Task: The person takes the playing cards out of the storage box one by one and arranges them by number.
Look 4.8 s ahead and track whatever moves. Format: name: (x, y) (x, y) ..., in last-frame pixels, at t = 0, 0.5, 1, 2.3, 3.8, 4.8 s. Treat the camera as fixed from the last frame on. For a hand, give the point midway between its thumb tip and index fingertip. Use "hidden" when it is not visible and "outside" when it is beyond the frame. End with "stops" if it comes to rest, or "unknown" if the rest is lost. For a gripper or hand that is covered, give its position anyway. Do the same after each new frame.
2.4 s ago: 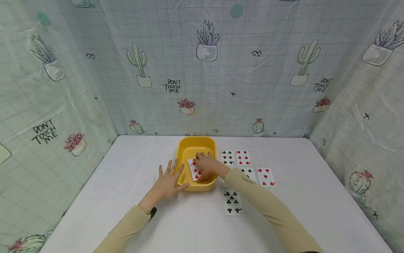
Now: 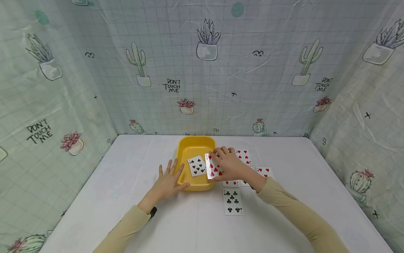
seven of hearts card: (214, 166) (221, 171) (230, 179) (250, 196) (252, 200) (252, 201)
right hand: (209, 167) (215, 172) (225, 180) (243, 198) (245, 202) (245, 201)

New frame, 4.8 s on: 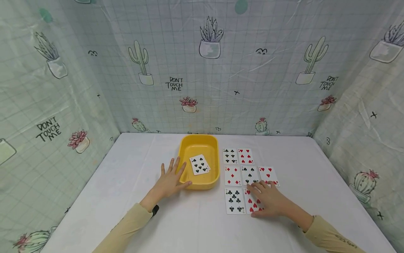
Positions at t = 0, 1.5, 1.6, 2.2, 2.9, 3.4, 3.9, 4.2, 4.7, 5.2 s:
right hand: (248, 201) (229, 167) (226, 165) (215, 161) (203, 161) (198, 162) (195, 165) stops

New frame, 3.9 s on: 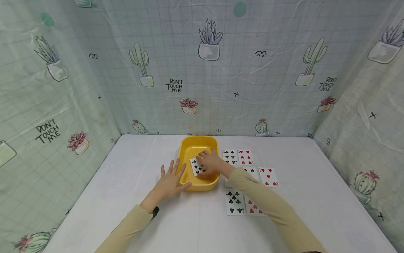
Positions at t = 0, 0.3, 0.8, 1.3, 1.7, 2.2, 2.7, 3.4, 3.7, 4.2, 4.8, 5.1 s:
seven of spades card: (199, 167) (198, 168) (199, 168) (199, 168) (199, 168) (196, 171) (195, 172) (196, 172) (197, 169) (199, 166) (204, 165) (210, 165)
right hand: (195, 167) (193, 168) (193, 168) (193, 168) (194, 168) (195, 169) (192, 172) (193, 173) (193, 171) (194, 167) (201, 164) (206, 165)

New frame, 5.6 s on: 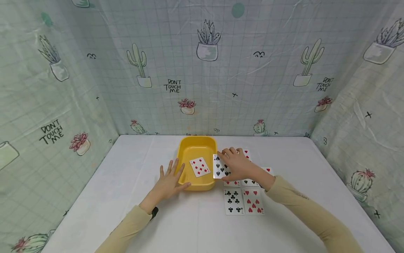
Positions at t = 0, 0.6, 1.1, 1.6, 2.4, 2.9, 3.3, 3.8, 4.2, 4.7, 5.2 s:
seven of spades card: (222, 167) (243, 175) (258, 182) (266, 193) (273, 199) stops
right hand: (218, 167) (239, 175) (255, 182) (263, 194) (271, 200) (270, 202) (270, 202) (270, 201) (269, 198) (260, 185) (246, 173)

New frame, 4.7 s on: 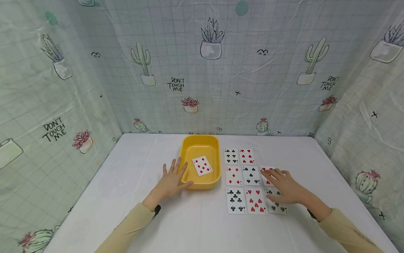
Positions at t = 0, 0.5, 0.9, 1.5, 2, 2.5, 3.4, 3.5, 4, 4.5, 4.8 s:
right hand: (263, 185) (249, 172) (237, 163) (221, 156) (211, 154) (202, 158) (196, 166) stops

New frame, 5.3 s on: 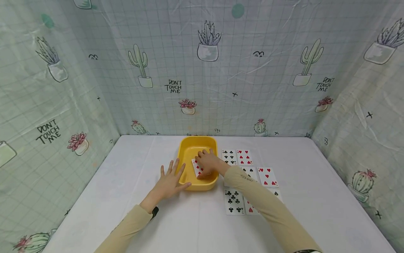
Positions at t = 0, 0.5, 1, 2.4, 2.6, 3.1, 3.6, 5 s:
seven of diamonds card: (201, 167) (200, 166) (200, 163) (219, 165) (227, 169) (241, 173) (254, 178) (291, 195)
right hand: (194, 169) (194, 168) (194, 164) (214, 166) (221, 169) (236, 174) (248, 177) (285, 195)

